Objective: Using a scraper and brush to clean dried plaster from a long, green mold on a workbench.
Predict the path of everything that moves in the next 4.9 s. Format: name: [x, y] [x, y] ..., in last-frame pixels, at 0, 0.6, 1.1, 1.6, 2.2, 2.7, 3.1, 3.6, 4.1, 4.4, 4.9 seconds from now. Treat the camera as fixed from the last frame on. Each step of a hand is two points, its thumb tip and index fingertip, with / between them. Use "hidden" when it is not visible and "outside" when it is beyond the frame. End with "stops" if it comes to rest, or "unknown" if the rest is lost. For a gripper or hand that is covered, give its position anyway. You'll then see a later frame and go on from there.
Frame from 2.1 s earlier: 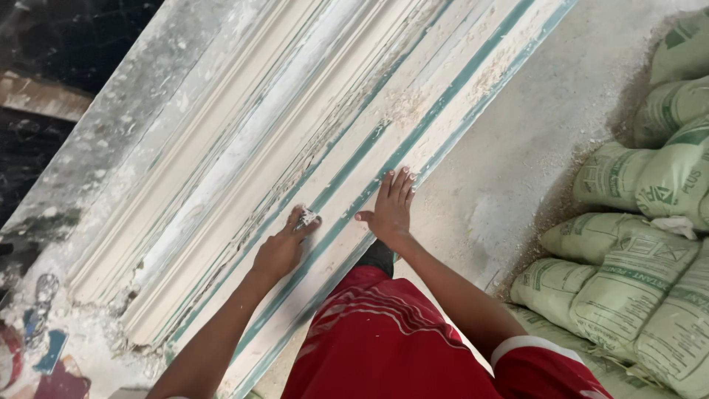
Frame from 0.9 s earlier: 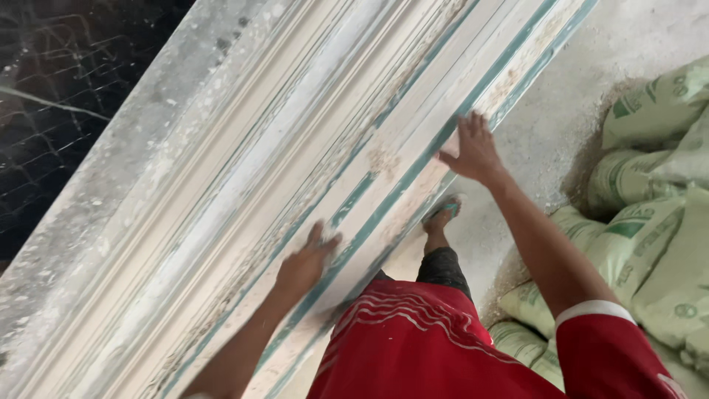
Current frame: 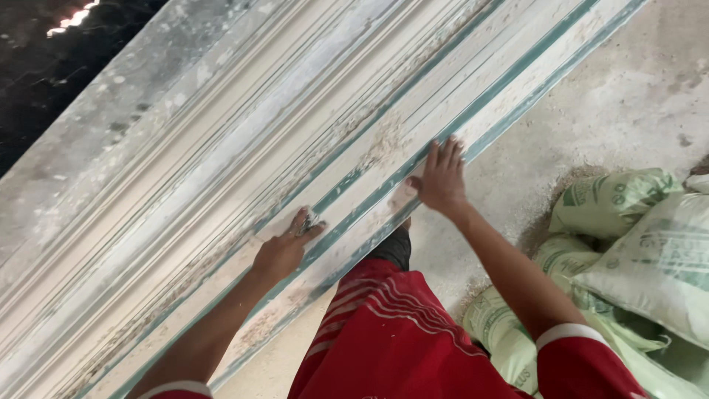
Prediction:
plaster-crusted metal scraper: [310, 221] [407, 125] [281, 263] [252, 292] [205, 325] [248, 390] outside [321, 349] outside outside outside
left hand: [297, 249]/[322, 226] [423, 117]/[405, 111] [269, 292]/[289, 269] [258, 322]/[263, 289] [226, 339]/[219, 312] outside/[231, 384] outside [328, 350]/[343, 348] outside outside outside
right hand: [403, 181]/[436, 140] [425, 172]/[416, 159] [420, 98]/[430, 102] [270, 199]/[271, 183] [183, 311]/[200, 296] [207, 271]/[224, 256] [260, 132]/[269, 138] [299, 217]/[292, 214] [224, 320]/[223, 316] [143, 375]/[166, 365] [18, 397]/[3, 396]

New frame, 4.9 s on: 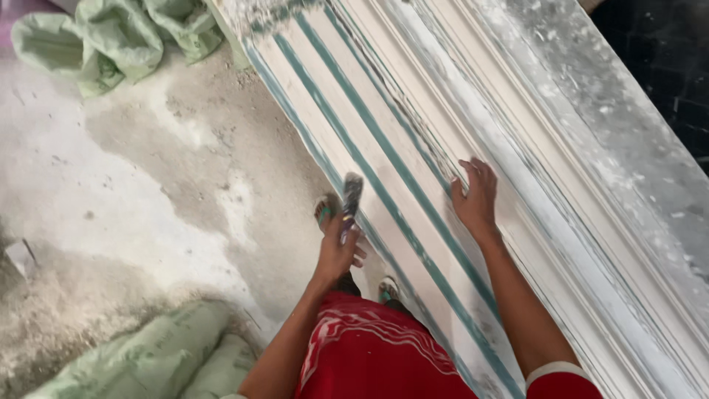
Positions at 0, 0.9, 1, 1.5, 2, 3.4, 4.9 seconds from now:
plaster-crusted metal scraper: [350, 202] [384, 66] [382, 65] [381, 76] outside outside outside
left hand: [355, 229]/[350, 215] [398, 114]/[384, 77] [398, 113]/[383, 78] [401, 102]/[379, 83] outside outside outside
right hand: [455, 178]/[460, 161] [411, 107]/[429, 83] [411, 107]/[430, 83] [412, 107]/[432, 83] [421, 95]/[432, 79] outside outside

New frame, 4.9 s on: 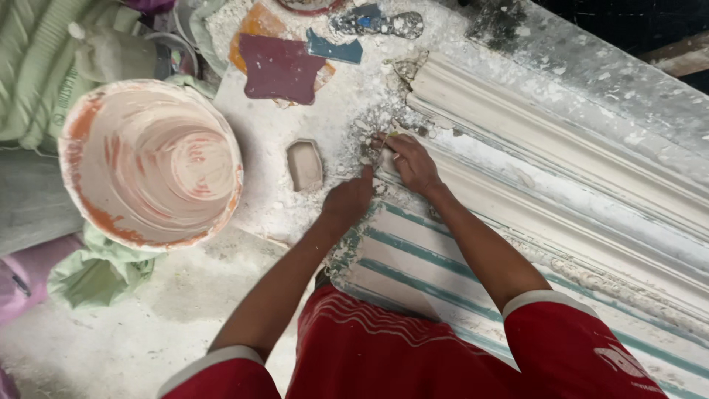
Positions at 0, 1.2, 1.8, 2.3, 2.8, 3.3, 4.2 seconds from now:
plaster-crusted metal scraper: [373, 162] [366, 165] [379, 149] [362, 159] [365, 155] [368, 152] [403, 102]
left hand: [363, 191]/[365, 170] [364, 193]/[362, 172] [375, 181]/[376, 162] [370, 175]/[355, 149] [383, 162]/[385, 146] [391, 139]/[385, 126] [397, 122]/[399, 107]
right hand: [392, 152]/[380, 137] [403, 136]/[396, 155] [411, 134]/[410, 112] [405, 148]/[409, 149] [420, 147]/[421, 158] [429, 133]/[417, 137] [440, 46]/[429, 63]

